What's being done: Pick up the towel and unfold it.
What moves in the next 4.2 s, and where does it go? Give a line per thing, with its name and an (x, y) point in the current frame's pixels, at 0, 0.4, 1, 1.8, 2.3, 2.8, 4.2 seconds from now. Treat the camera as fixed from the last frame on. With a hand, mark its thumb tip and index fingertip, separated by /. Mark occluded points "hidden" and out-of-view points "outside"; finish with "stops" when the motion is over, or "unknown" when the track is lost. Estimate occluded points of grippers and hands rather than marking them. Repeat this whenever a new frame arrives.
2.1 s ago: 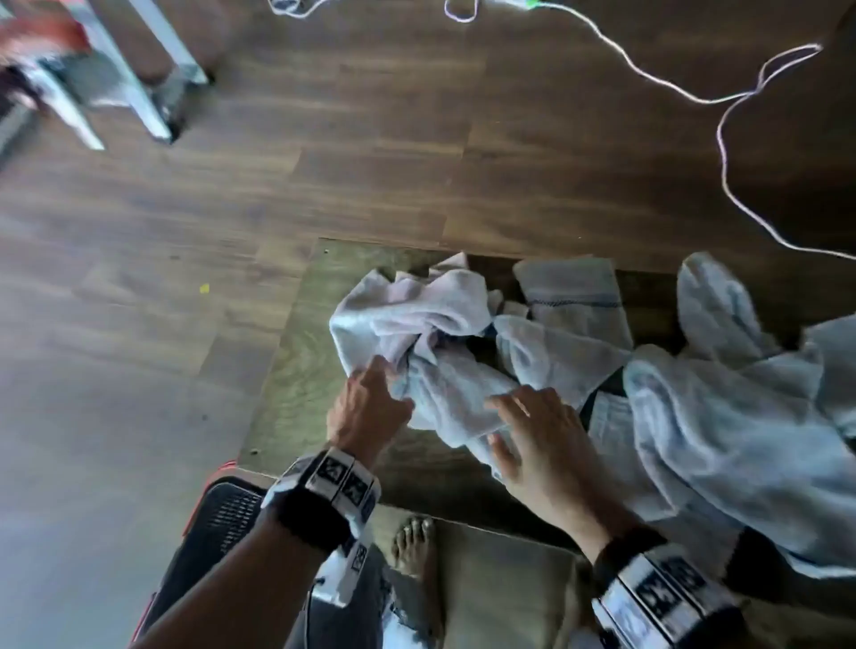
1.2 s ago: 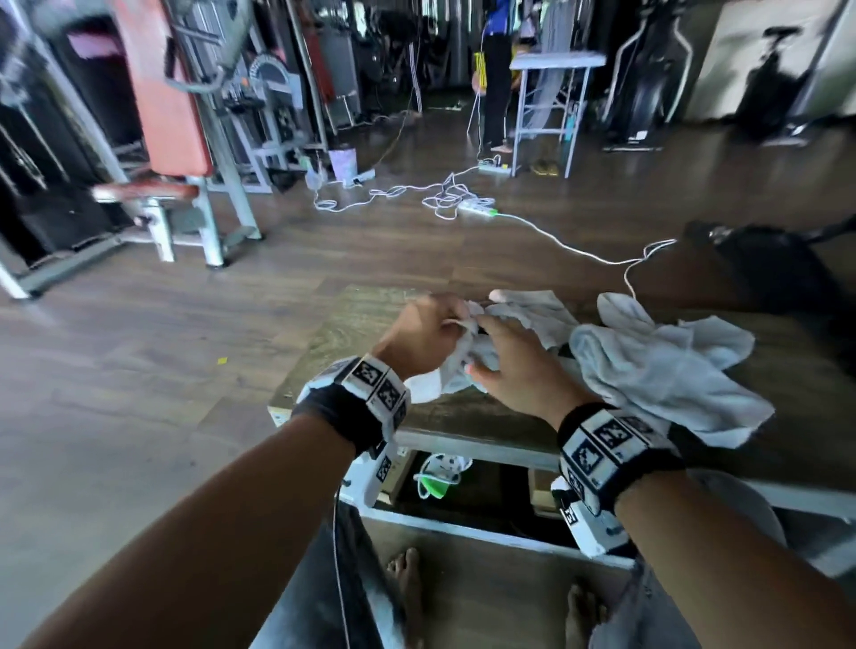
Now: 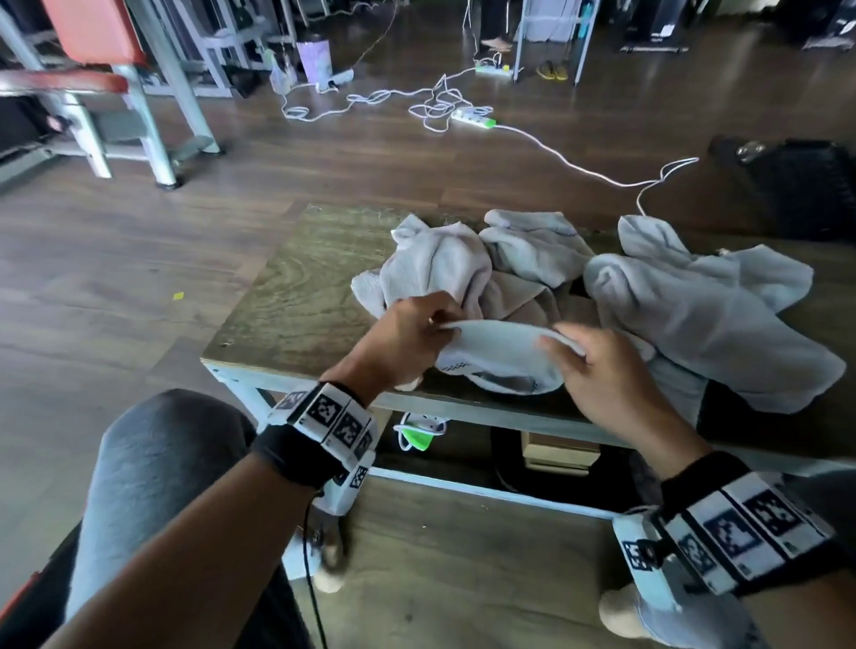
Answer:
white towel with checkered stripe: (471, 308) (455, 302) (441, 296) (453, 303) (437, 296) (396, 313) (418, 74)
left hand: (447, 334)/(457, 327) (370, 288)/(382, 293) (408, 296)/(395, 301) (419, 305)/(409, 316) (387, 252)/(399, 261) (353, 334)/(349, 345) outside/(360, 16)
right hand: (538, 338)/(557, 366) (557, 302)/(548, 296) (480, 320)/(474, 328) (519, 287)/(521, 308) (500, 303)/(502, 322) (435, 324)/(434, 332) outside/(497, 20)

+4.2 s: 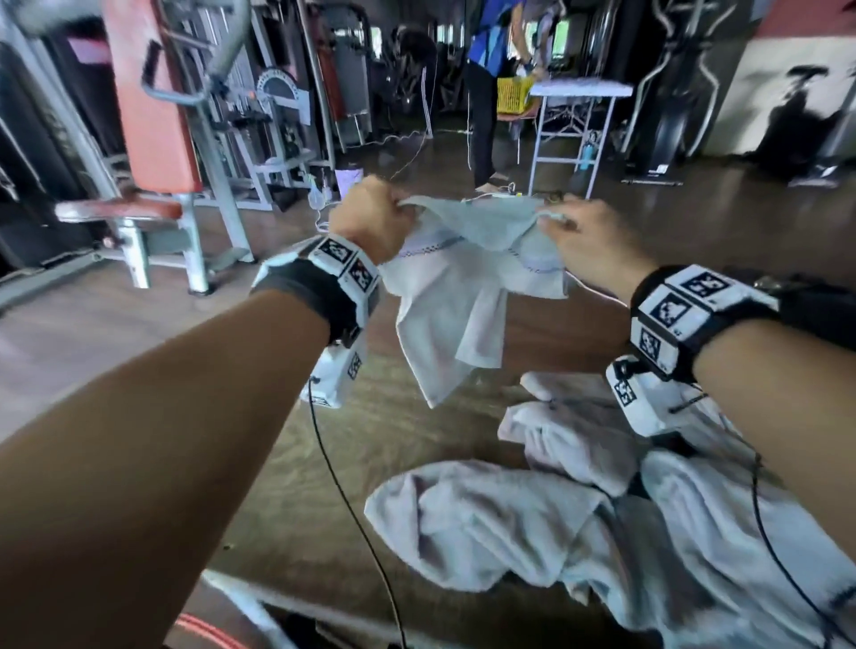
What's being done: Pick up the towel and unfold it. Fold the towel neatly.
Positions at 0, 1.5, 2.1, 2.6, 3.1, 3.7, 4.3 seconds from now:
white towel with checkered stripe: (465, 274) (458, 506) (459, 604) (447, 477) (455, 486) (447, 477) (434, 494)
left hand: (413, 208)/(412, 224) (300, 457)/(269, 492) (290, 538)/(289, 566) (336, 384)/(329, 396) (363, 403)/(360, 404) (362, 397)/(351, 401) (312, 418)/(289, 422)
right hand: (547, 219)/(545, 231) (631, 490)/(675, 542) (614, 525)/(623, 540) (521, 360)/(515, 369) (490, 396)/(494, 402) (500, 394)/(498, 387) (579, 429)/(596, 420)

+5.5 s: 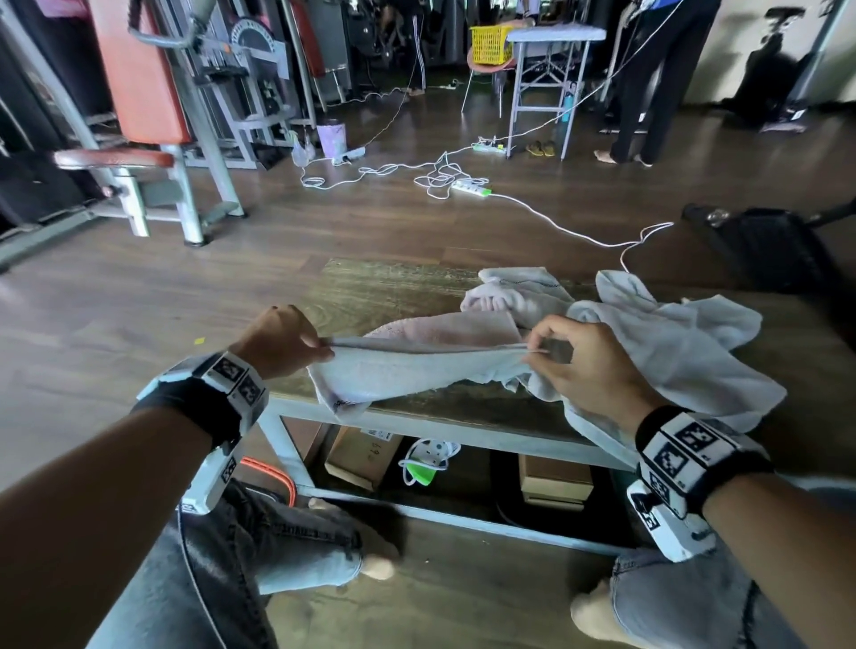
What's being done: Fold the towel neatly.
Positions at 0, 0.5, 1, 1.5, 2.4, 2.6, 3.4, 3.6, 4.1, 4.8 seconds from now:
white towel with checkered stripe: (428, 359) (425, 366) (416, 354) (439, 362) (464, 397) (468, 406) (466, 411) (465, 411) (459, 417) (450, 405)
left hand: (332, 351)/(322, 349) (346, 367)/(342, 359) (519, 371)/(519, 368) (512, 391)/(517, 397) (491, 352)/(465, 367) (497, 361)/(494, 373) (493, 359)/(499, 352) (494, 358)/(500, 351) (506, 354)/(508, 339) (485, 335)/(473, 338)
right hand: (527, 358)/(532, 358) (515, 372)/(522, 366) (529, 381)/(531, 378) (532, 392)/(531, 390) (516, 369)/(515, 355) (511, 367)/(510, 357) (508, 359)/(508, 346) (505, 358)/(503, 348) (504, 350)/(508, 344) (485, 311)/(486, 306)

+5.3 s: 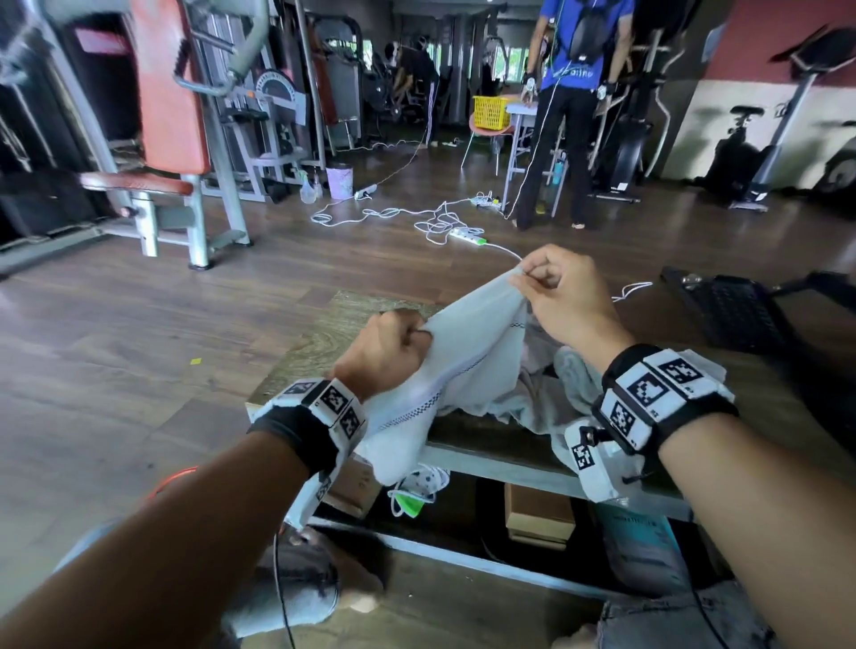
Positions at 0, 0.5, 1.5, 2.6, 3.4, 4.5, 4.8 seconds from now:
white towel with checkered stripe: (455, 361) (437, 361) (435, 308) (431, 284) (469, 356) (462, 359) (464, 336)
left hand: (417, 337)/(410, 349) (412, 326)/(399, 318) (381, 271)/(370, 269) (346, 204)/(339, 212) (374, 344)/(366, 347) (395, 342)/(392, 341) (389, 307)/(390, 311)
right hand: (514, 278)/(519, 277) (499, 242)/(502, 240) (524, 168)/(526, 167) (538, 200)/(534, 201) (571, 374)/(570, 375) (516, 330)/(517, 331) (536, 302)/(534, 300)

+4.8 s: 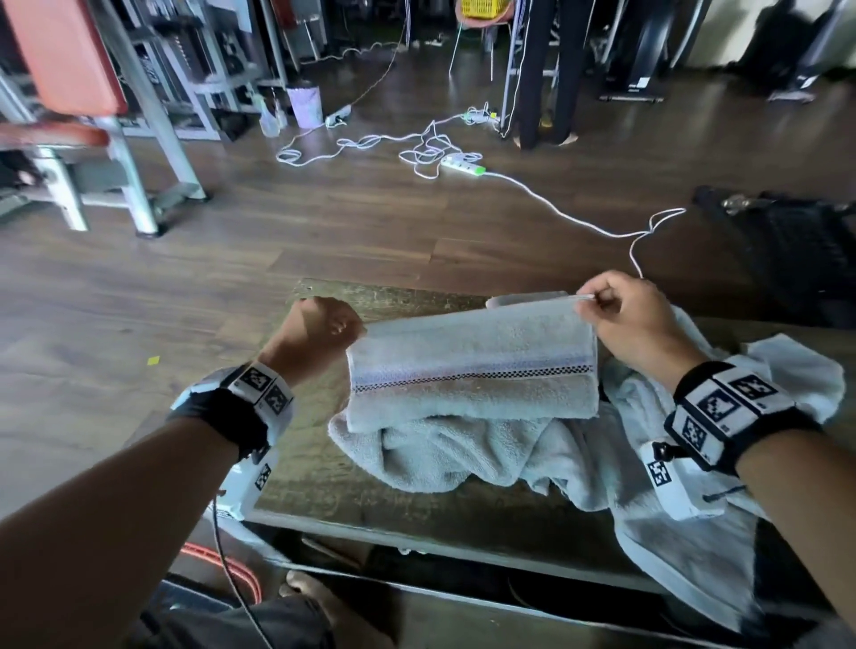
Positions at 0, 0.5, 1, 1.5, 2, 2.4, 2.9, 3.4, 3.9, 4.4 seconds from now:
white towel with checkered stripe: (475, 364) (478, 375) (482, 448) (480, 478) (487, 482) (488, 481) (484, 477) (484, 477) (475, 306) (462, 467)
left hand: (359, 327)/(362, 333) (315, 328)/(321, 317) (324, 409)/(332, 401) (338, 457)/(351, 443) (340, 480)/(355, 461) (345, 476)/(354, 457) (341, 456)/(341, 444) (341, 444)/(336, 428) (301, 266)/(304, 258) (327, 543)/(329, 534)
right hand: (580, 302)/(577, 300) (654, 314)/(634, 311) (645, 375)/(632, 377) (630, 406)/(603, 403) (615, 408)/(610, 403) (620, 410)/(611, 407) (619, 406)/(619, 403) (629, 408)/(638, 402) (659, 278)/(655, 274) (604, 534)/(596, 533)

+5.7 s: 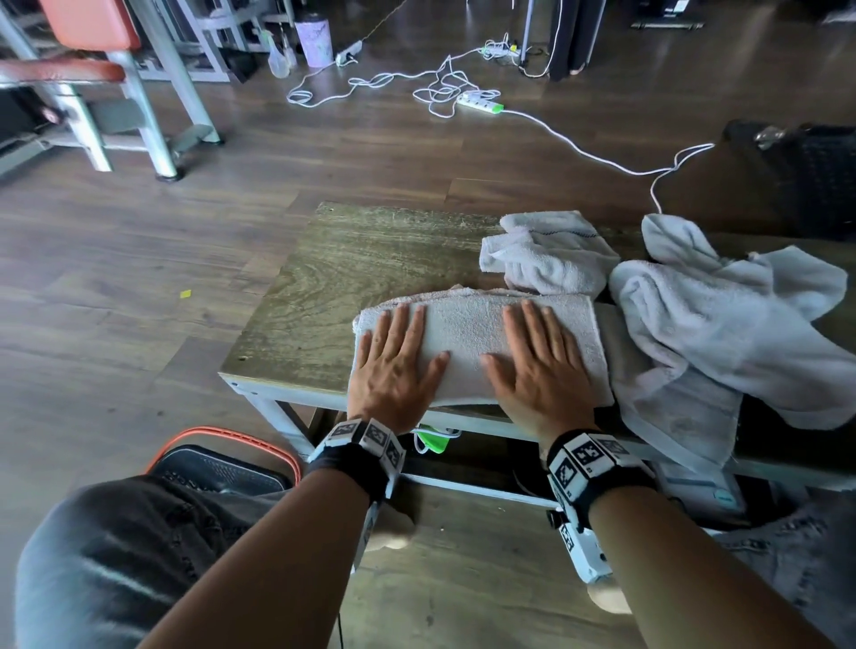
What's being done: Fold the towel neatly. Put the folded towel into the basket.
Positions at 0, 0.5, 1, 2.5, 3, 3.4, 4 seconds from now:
white towel with checkered stripe: (475, 348) (471, 348) (475, 346) (546, 346) (545, 345) (539, 347) (549, 318)
left hand: (445, 351)/(421, 304) (398, 351)/(348, 333) (392, 353)/(378, 366) (542, 348)/(539, 308) (536, 355)/(536, 311) (523, 349)/(515, 313) (538, 323)/(530, 323)
right hand: (490, 355)/(513, 307) (507, 355)/(541, 310) (508, 355)/(539, 311) (549, 346)/(554, 305) (549, 349)/(564, 305) (548, 345)/(571, 304) (559, 323)/(587, 287)

